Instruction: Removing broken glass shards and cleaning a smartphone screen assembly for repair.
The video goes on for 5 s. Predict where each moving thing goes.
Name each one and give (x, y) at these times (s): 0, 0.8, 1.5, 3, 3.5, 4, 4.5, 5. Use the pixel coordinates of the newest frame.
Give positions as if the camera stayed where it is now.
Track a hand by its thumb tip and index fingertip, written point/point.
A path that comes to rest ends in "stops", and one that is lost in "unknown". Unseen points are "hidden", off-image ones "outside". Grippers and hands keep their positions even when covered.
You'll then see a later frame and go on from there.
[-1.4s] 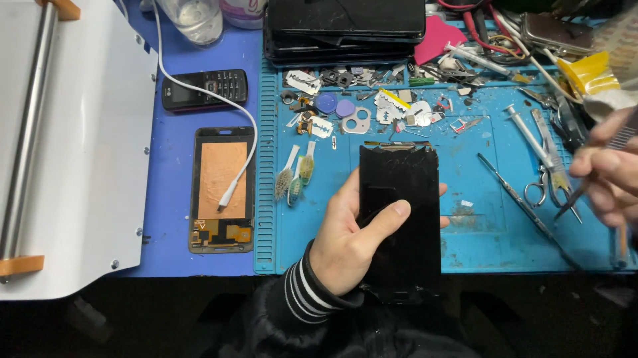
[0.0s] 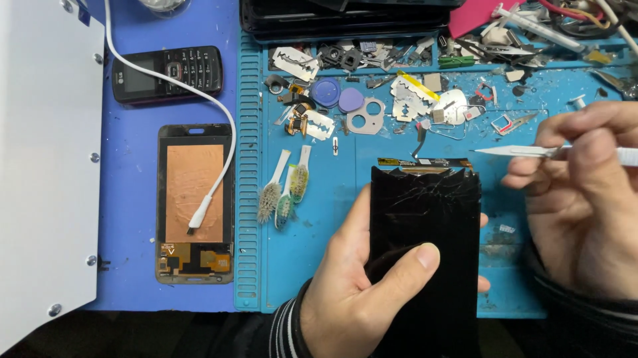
cracked black smartphone screen: (425, 257) (426, 257) (429, 256) (421, 242) (426, 256) (435, 265) stops
metal scalpel: (568, 153) (557, 163) (553, 159) (551, 206) (559, 204) (548, 213) (524, 227) (521, 238)
left hand: (431, 260)/(437, 174) (435, 253)/(433, 182) (439, 257)/(436, 187) (434, 245)/(422, 165) (438, 249)/(432, 169) (445, 263)/(440, 185) stops
right hand: (592, 143)/(583, 124) (560, 156)/(562, 133) (557, 153)/(570, 138) (504, 182)/(499, 175) outside/(605, 196) (467, 187)/(477, 156) (472, 180)/(473, 160) (462, 190)/(485, 179)

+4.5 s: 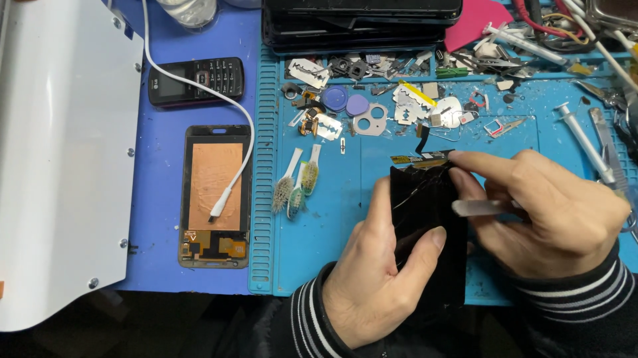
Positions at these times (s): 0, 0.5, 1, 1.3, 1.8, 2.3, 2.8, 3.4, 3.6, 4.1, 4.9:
cracked black smartphone screen: (430, 239) (428, 239) (429, 240) (429, 240) (398, 219) (375, 215) (392, 232) (420, 246) (418, 233) (418, 229) (423, 238)
metal scalpel: (506, 207) (505, 218) (507, 208) (498, 210) (574, 188) (490, 192) (573, 139) (572, 120) (555, 126) (538, 132) (539, 127)
left hand: (438, 237)/(426, 172) (437, 238)/(428, 173) (437, 242)/(428, 173) (437, 241)/(434, 179) (403, 216)/(393, 152) (378, 208)/(359, 144) (399, 225)/(386, 164) (429, 245)/(428, 170) (426, 236)/(425, 163) (427, 230)/(425, 156) (430, 242)/(429, 162)
right hand: (462, 170)/(461, 150) (453, 179)/(473, 168) (453, 181)/(465, 154) (465, 169)/(472, 159) (524, 156)/(541, 146) (492, 185)/(468, 167) (559, 155)/(560, 127) (566, 125)/(567, 97) (551, 125)/(554, 107) (542, 126)/(539, 108) (527, 129)/(525, 119)

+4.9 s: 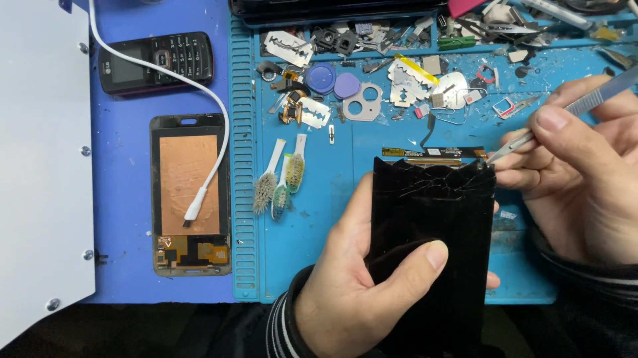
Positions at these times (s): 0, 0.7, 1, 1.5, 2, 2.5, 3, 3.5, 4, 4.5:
metal scalpel: (568, 114) (602, 111) (593, 118) (575, 124) (573, 126) (576, 127) stops
left hand: (440, 262)/(438, 162) (440, 260)/(441, 168) (437, 258)/(439, 167) (436, 257)/(436, 174) (439, 259)/(439, 175) (439, 258)/(441, 181) (441, 257)/(442, 184) (445, 258)/(447, 186) (439, 259)/(438, 170) (437, 261)/(426, 163)
right hand: (554, 117)/(551, 104) (617, 105)/(609, 79) (613, 113)/(615, 75) (577, 120)/(593, 86) (570, 123)/(592, 86) (576, 127)/(596, 88) (572, 126)/(587, 92) (578, 124)/(591, 94) (563, 130)/(578, 92) (560, 130)/(570, 104)

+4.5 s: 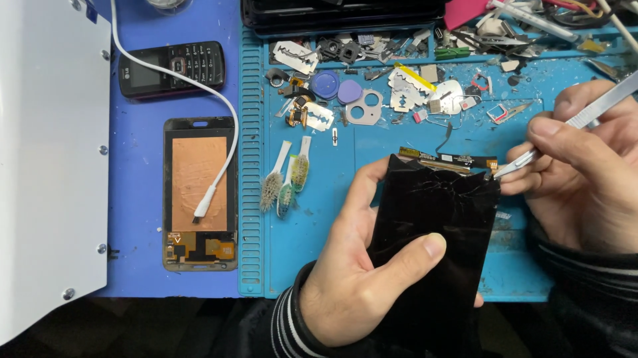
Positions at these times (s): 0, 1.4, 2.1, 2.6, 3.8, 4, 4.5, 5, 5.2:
cracked black smartphone screen: (431, 253) (432, 251) (431, 248) (430, 247) (425, 245) (418, 243) (405, 238) (410, 258) (411, 267)
metal scalpel: (570, 126) (574, 135) (565, 121) (565, 116) (580, 124) (588, 122) (611, 239) (562, 238) (617, 238)
left hand: (433, 248)/(424, 157) (435, 251)/(411, 157) (431, 244)/(404, 152) (429, 243)/(403, 151) (433, 240)/(410, 155) (430, 238)/(405, 157) (413, 227)/(373, 139) (420, 247)/(392, 166) (424, 253)/(393, 172)
right hand: (551, 128)/(561, 104) (546, 136)/(553, 117) (541, 129)/(545, 81) (548, 126)/(550, 106) (557, 125)/(570, 100) (581, 116)/(593, 94) (513, 202)/(519, 188) (511, 219)/(515, 200) (549, 219)/(555, 200)

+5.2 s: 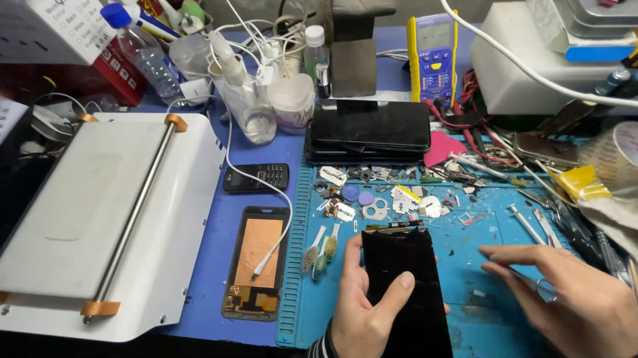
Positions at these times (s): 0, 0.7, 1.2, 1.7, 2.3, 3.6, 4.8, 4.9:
cracked black smartphone screen: (404, 294) (406, 292) (396, 264) (401, 267) (401, 267) (399, 271) (415, 283) (412, 281)
metal scalpel: (538, 284) (567, 253) (558, 232) (546, 231) (531, 245) (523, 236) (514, 189) (525, 184)
left hand: (410, 281)/(390, 235) (411, 277)/(389, 227) (402, 254)/(374, 200) (408, 265)/(379, 213) (409, 265)/(379, 211) (406, 266)/(382, 210) (415, 276)/(379, 202) (413, 278)/(383, 204)
right hand: (498, 275)/(495, 259) (505, 253)/(515, 243) (520, 229)/(544, 222) (508, 237)/(515, 232) (487, 235)/(496, 234) (499, 233)/(502, 233) (494, 192)/(505, 183) (500, 188)/(501, 184)

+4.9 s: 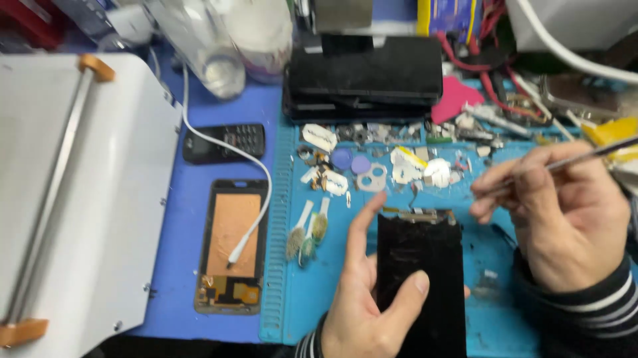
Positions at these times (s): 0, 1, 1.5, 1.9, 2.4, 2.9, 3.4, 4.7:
metal scalpel: (558, 167) (544, 173) (543, 173) (543, 171) (537, 168) (515, 169) (506, 176) (488, 187)
left hand: (421, 285)/(385, 193) (417, 291)/(395, 208) (417, 289)/(391, 204) (421, 290)/(388, 202) (419, 283)/(382, 197) (416, 275)/(387, 196) (420, 279)/(397, 200) (415, 276)/(397, 201)
right hand: (527, 172)/(526, 166) (489, 201)/(490, 188) (493, 196)/(491, 182) (495, 197)/(491, 179) (488, 195)/(492, 176) (488, 176)/(491, 162) (482, 184)/(489, 175) (471, 193)/(489, 173)

